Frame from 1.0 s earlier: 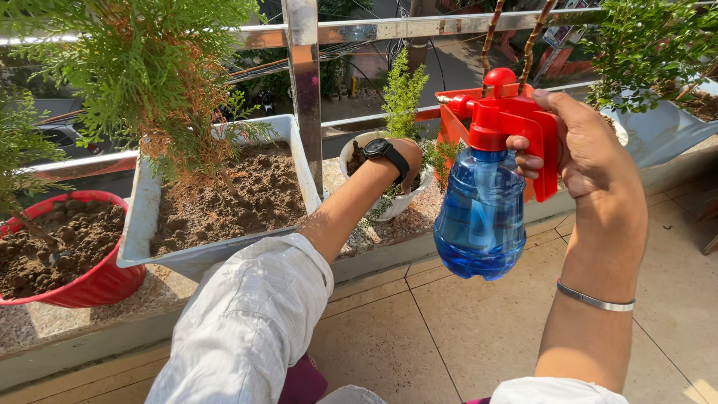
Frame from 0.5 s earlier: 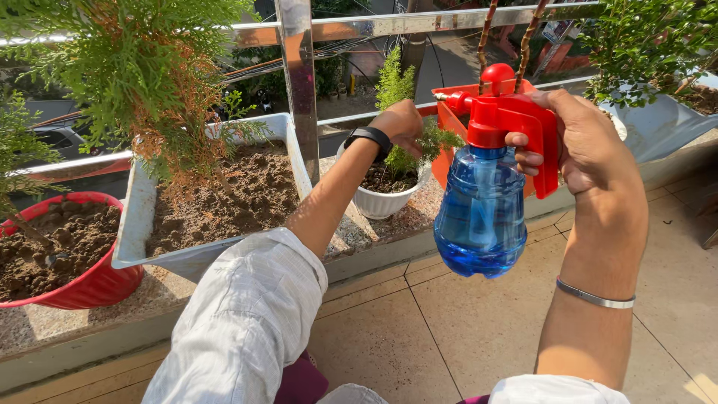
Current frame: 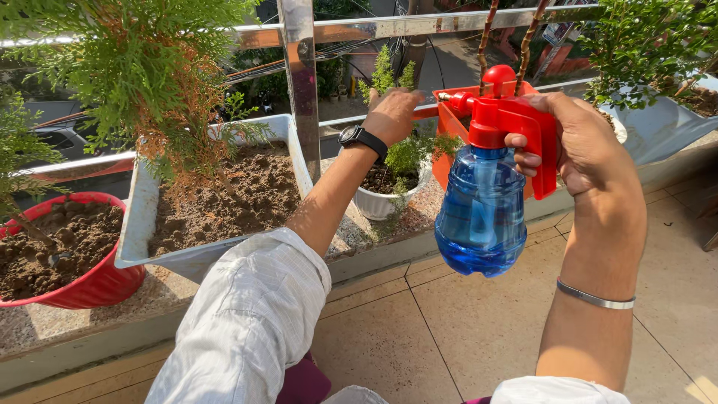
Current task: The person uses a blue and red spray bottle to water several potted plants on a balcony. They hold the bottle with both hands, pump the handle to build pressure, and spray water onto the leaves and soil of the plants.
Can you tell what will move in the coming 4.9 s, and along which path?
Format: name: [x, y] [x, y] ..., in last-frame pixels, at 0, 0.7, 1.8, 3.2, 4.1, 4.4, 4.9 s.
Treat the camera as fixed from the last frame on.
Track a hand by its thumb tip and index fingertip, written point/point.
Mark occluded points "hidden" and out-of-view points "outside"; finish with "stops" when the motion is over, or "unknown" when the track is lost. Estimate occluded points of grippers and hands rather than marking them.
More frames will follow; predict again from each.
blue and red spray bottle: [486, 183] [478, 183] [460, 168] [466, 173] [463, 180] [464, 180] [496, 154]
left hand: [402, 119]/[414, 105] [398, 142]/[404, 139] [404, 95]/[407, 81] [390, 87]/[399, 91] [405, 82]/[409, 87] [408, 85]/[411, 90] [459, 46]/[466, 42]
right hand: [540, 96]/[514, 103] [522, 93]/[494, 101] [511, 75]/[487, 88] [508, 87]/[491, 97] [508, 98]/[487, 104] [509, 96]/[486, 103] [632, 34]/[556, 69]

